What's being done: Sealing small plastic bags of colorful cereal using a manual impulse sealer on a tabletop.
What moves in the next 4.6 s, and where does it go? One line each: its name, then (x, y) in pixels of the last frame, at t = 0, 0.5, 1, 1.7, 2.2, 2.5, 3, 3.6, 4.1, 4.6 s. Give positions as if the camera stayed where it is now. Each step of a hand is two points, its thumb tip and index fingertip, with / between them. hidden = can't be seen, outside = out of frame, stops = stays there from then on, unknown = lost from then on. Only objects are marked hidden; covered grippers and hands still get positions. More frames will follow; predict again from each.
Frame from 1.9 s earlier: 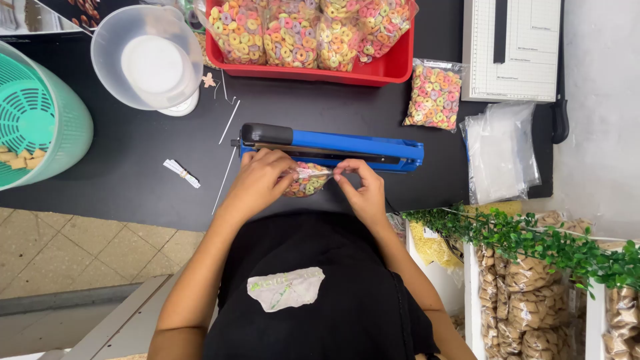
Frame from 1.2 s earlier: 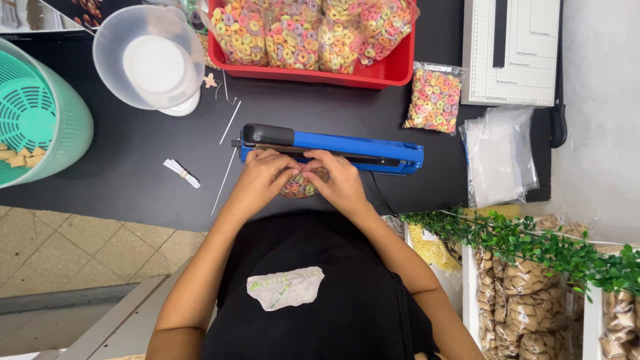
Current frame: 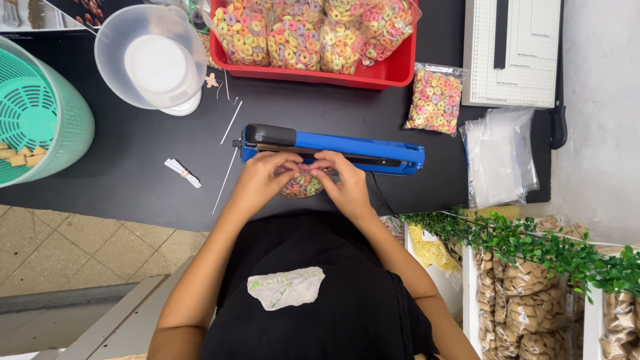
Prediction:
small clear bag of colorful cereal rings: (301, 182) (300, 180) (294, 180) (289, 181) (289, 183) (288, 183) (287, 183) (295, 183) (298, 182) (301, 182)
left hand: (299, 175)/(301, 166) (294, 170)/(296, 157) (268, 166)/(264, 149) (269, 173)/(267, 163) (266, 171)/(269, 165) (266, 171)/(267, 169) (261, 167)/(259, 167) (293, 169)/(292, 168) (290, 171)/(291, 168) (285, 172)/(287, 169)
right hand: (311, 171)/(314, 156) (316, 166)/(319, 154) (318, 166)/(314, 161) (307, 172)/(305, 163) (307, 173)/(305, 164) (304, 173)/(296, 165) (304, 172)/(297, 168) (304, 172)/(298, 167) (320, 176)/(315, 161) (339, 168)/(338, 166)

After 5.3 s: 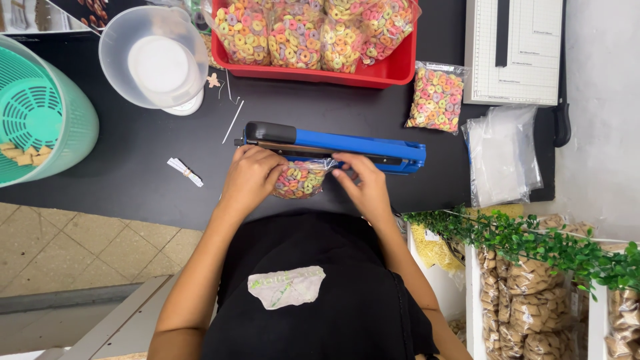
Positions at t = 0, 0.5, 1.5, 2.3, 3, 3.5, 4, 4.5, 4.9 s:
left hand: (282, 168)/(284, 166) (282, 168)/(284, 165) (288, 167)/(291, 165) (287, 189)/(288, 189) (284, 193)/(286, 178) (272, 183)/(268, 171) (268, 176)/(265, 177) (269, 174)/(272, 165) (271, 175)/(275, 170)
right hand: (336, 171)/(335, 156) (332, 169)/(329, 159) (334, 169)/(332, 160) (334, 192)/(332, 199) (334, 176)/(334, 178) (335, 169)/(332, 172) (340, 174)/(339, 167) stops

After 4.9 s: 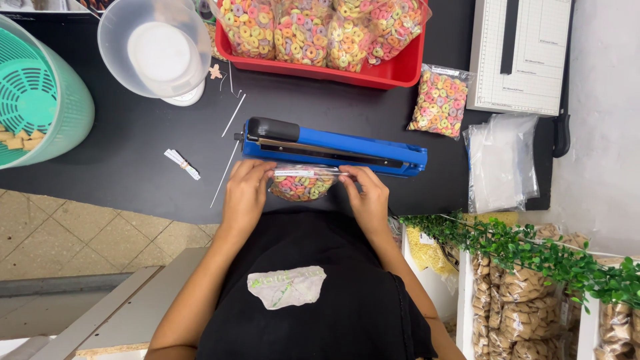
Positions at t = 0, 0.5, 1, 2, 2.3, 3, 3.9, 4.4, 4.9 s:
small clear bag of colorful cereal rings: (302, 183) (300, 183) (303, 180) (314, 181) (314, 181) (316, 183) (312, 190) (299, 180) (269, 176)
left hand: (271, 172)/(275, 168) (270, 173)/(271, 173) (276, 158)/(279, 157) (311, 158)/(314, 150) (316, 157)/(318, 155) (316, 166)/(316, 164) (309, 184)/(309, 183) (289, 180)/(292, 179) (269, 174)/(272, 170)
right hand: (341, 176)/(341, 169) (339, 177)/(340, 176) (349, 164)/(344, 164) (352, 162)/(347, 164) (354, 162)/(349, 164) (357, 165)/(354, 164) (347, 178)/(344, 178) (328, 174)/(325, 172) (283, 171)/(284, 154)

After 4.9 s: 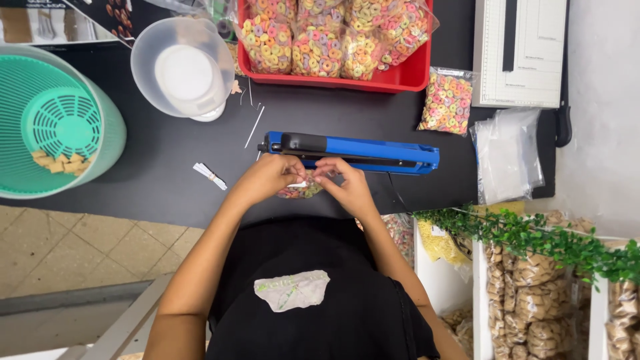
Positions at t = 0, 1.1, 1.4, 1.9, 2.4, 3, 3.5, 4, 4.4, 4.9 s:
left hand: (301, 182)/(303, 178) (284, 173)/(288, 169) (270, 169)/(274, 165) (267, 160)/(270, 164) (275, 166)/(275, 161) (290, 181)/(286, 181) (298, 181)/(296, 182) (293, 183)/(296, 184) (294, 181)/(295, 182) (296, 174)/(291, 174)
right hand: (315, 180)/(315, 164) (308, 177)/(305, 164) (310, 176)/(306, 164) (317, 170)/(313, 169) (315, 173)/(311, 171) (312, 170)/(307, 168) (304, 179)/(305, 169) (302, 177)/(298, 163) (301, 176)/(297, 166) (305, 171)/(299, 161)

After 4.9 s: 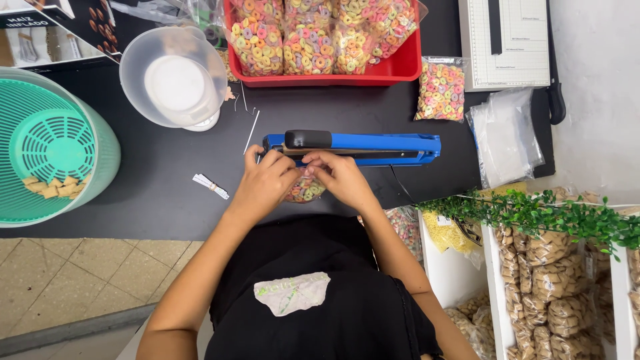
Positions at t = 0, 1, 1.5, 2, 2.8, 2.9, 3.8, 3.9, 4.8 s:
small clear bag of colorful cereal rings: (304, 185) (293, 183) (290, 183) (291, 184) (286, 186) (281, 188) (293, 184) (293, 184) (303, 183)
left hand: (301, 174)/(295, 175) (279, 163)/(281, 155) (265, 165)/(268, 164) (270, 169)/(272, 160) (273, 169)/(272, 167) (272, 168)/(272, 167) (268, 165)/(271, 164) (268, 165)/(271, 163) (303, 174)/(306, 159)
right hand: (309, 169)/(303, 160) (307, 172)/(303, 161) (313, 168)/(308, 165) (314, 165)/(309, 163) (297, 174)/(295, 160) (280, 180)/(280, 162) (317, 173)/(319, 163) (314, 175)/(314, 159) (331, 169)/(328, 162)

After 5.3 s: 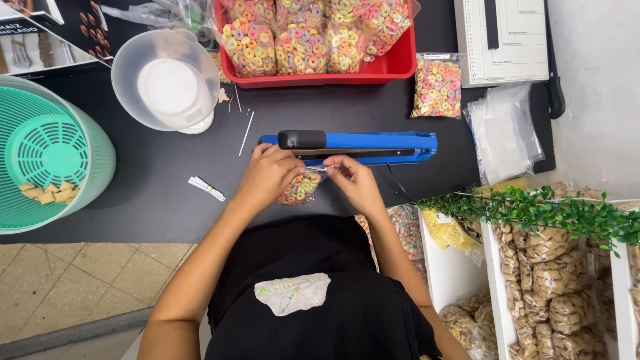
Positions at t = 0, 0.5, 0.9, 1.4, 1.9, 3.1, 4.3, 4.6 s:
left hand: (301, 169)/(302, 167) (300, 170)/(298, 168) (313, 171)/(314, 169) (311, 166)/(312, 163) (308, 163)/(306, 162) (282, 163)/(283, 161) (292, 171)/(293, 162) (279, 164)/(279, 153)
right hand: (328, 170)/(325, 162) (330, 171)/(326, 169) (330, 170)/(327, 169) (328, 170)/(328, 157) (327, 167)/(333, 157) (330, 168)/(333, 156) (337, 166)/(336, 163) (340, 166)/(340, 161)

